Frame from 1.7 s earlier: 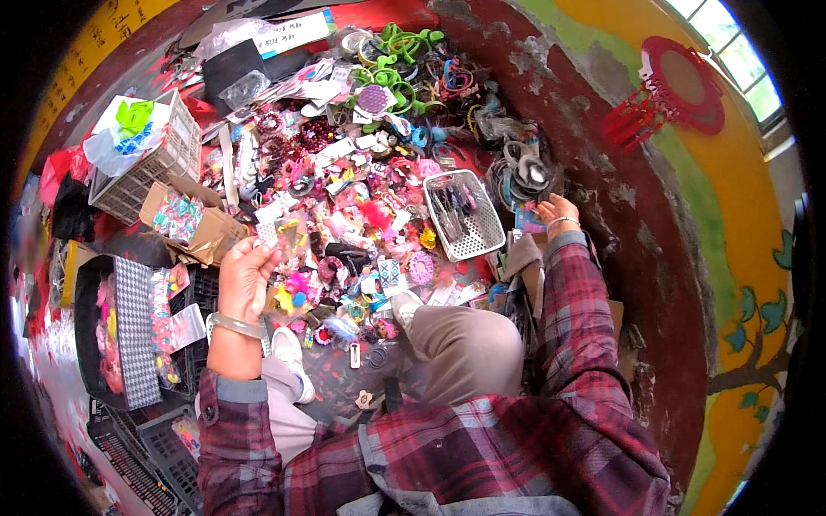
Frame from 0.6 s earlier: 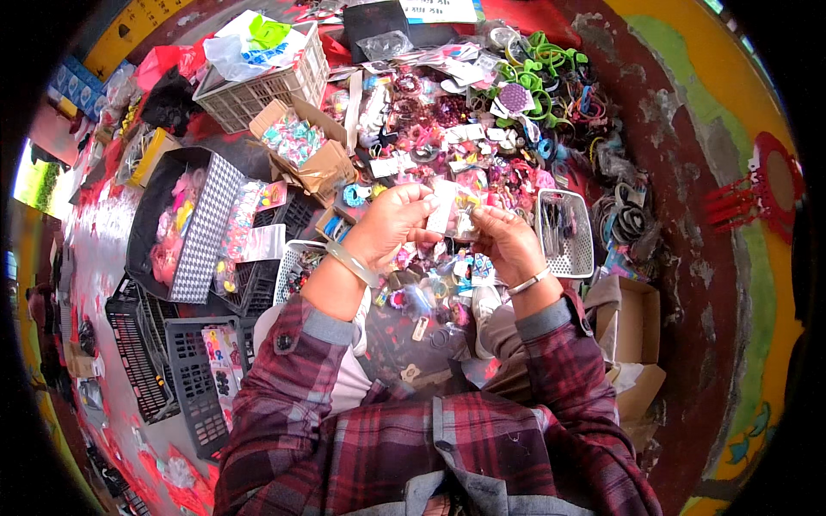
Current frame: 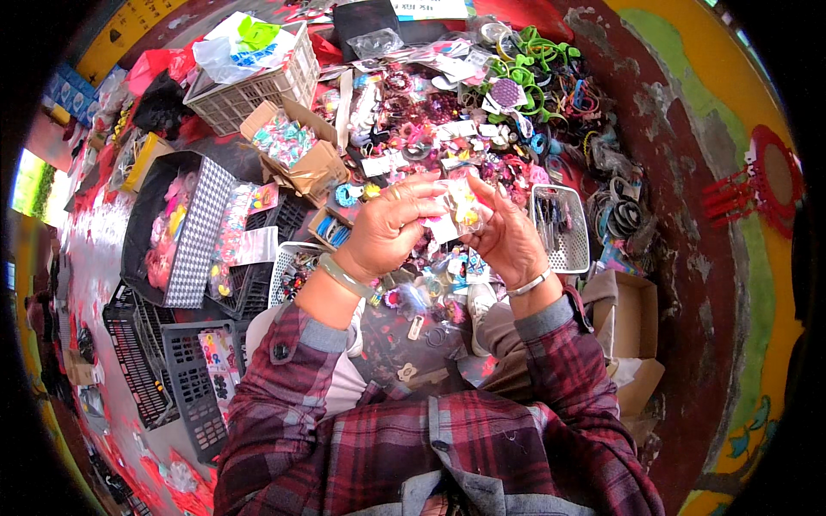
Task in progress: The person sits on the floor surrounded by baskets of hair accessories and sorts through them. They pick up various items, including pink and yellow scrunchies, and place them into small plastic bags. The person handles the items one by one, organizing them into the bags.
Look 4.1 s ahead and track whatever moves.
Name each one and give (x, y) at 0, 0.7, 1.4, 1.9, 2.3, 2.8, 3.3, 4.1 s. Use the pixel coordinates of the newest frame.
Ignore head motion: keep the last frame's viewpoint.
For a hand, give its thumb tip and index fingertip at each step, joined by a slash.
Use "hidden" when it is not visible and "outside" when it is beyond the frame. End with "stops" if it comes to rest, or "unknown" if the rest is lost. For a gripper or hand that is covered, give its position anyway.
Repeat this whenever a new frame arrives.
clear packet of yellow hair clips with white header: (457, 210) (453, 206) (437, 229) (426, 222) (421, 220) (412, 207) (425, 205) (447, 237)
white wiping tissue: (626, 372) (626, 372) (626, 372) (626, 372) (626, 372) (626, 372) (626, 372) (657, 348)
left hand: (416, 222)/(444, 212) (438, 208)/(443, 213) (439, 237)/(445, 238) (413, 218)/(425, 216) (394, 198)/(415, 195) (402, 193)/(422, 174) (412, 183)/(435, 182) (428, 211)/(461, 205)
right hand: (493, 196)/(471, 180) (476, 209)/(470, 206) (449, 206)/(443, 220) (439, 194)/(430, 204) (440, 180)/(428, 190) (660, 228)/(651, 216) (654, 376)/(652, 372) (673, 356)/(667, 342)

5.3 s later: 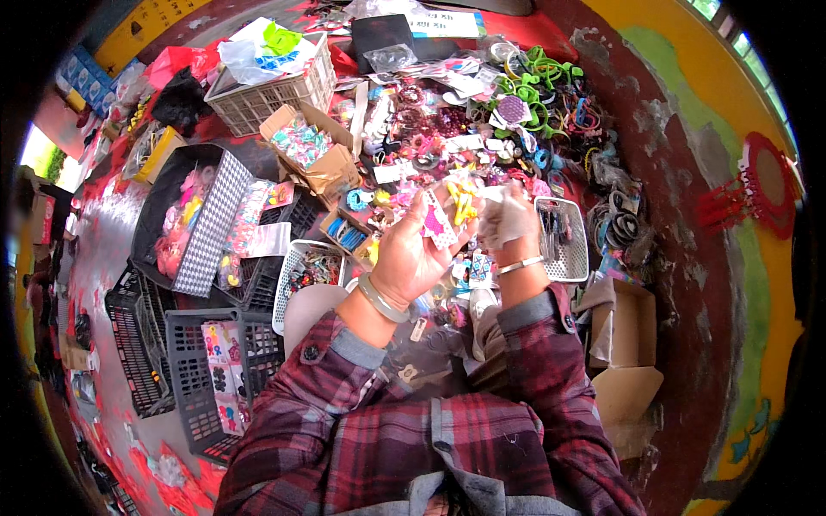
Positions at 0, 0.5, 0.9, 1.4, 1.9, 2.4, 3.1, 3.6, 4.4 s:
clear packet of yellow hair clips with white header: (452, 210) (445, 209) (440, 207) (447, 205) (458, 214) (454, 212) (449, 209) (444, 206) (422, 205)
white wiping tissue: (505, 214) (446, 224) (521, 202) (460, 231) (479, 220) (440, 240) (495, 209) (483, 193) (504, 198)
left hand: (419, 193)/(456, 179) (462, 257)/(481, 237) (421, 197)/(444, 181) (422, 201)/(452, 185) (436, 210)/(457, 194) (428, 204)/(454, 196) (421, 194)/(445, 188) (421, 193)/(438, 194) (398, 185)/(415, 178)
right hand: (516, 176)/(490, 182) (448, 213)/(438, 202) (543, 177)/(510, 163) (463, 187)/(463, 165) (482, 178)/(462, 174) (440, 205)/(437, 182) (516, 174)/(481, 172) (465, 197)/(465, 187) (544, 175)/(516, 169)

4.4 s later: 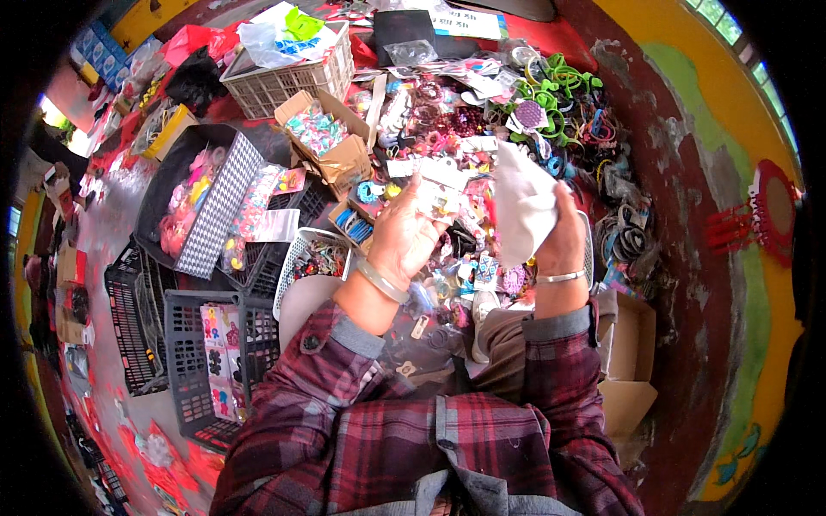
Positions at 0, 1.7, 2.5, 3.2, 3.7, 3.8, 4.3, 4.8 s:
clear packet of yellow hair clips with white header: (439, 203) hidden hidden hidden (456, 218) (448, 213) (355, 163) (258, 274)
white wiping tissue: (521, 203) (435, 187) (432, 188) (442, 190) (533, 189) (537, 188) (458, 243) (492, 262)
left hand: (416, 180)/(433, 175) (411, 178)/(434, 176) (416, 190)/(434, 184) (438, 198)/(457, 188) (442, 200)/(461, 191) (434, 195)/(455, 186) (316, 156)/(334, 144) (255, 278)/(254, 270)
right hand: (562, 183)/(535, 174) (432, 240)/(424, 203) (431, 226)/(428, 189) (450, 202)/(448, 171) (575, 180)/(550, 169) (575, 181)/(550, 163) (471, 226)/(463, 213) (506, 230)/(498, 226)

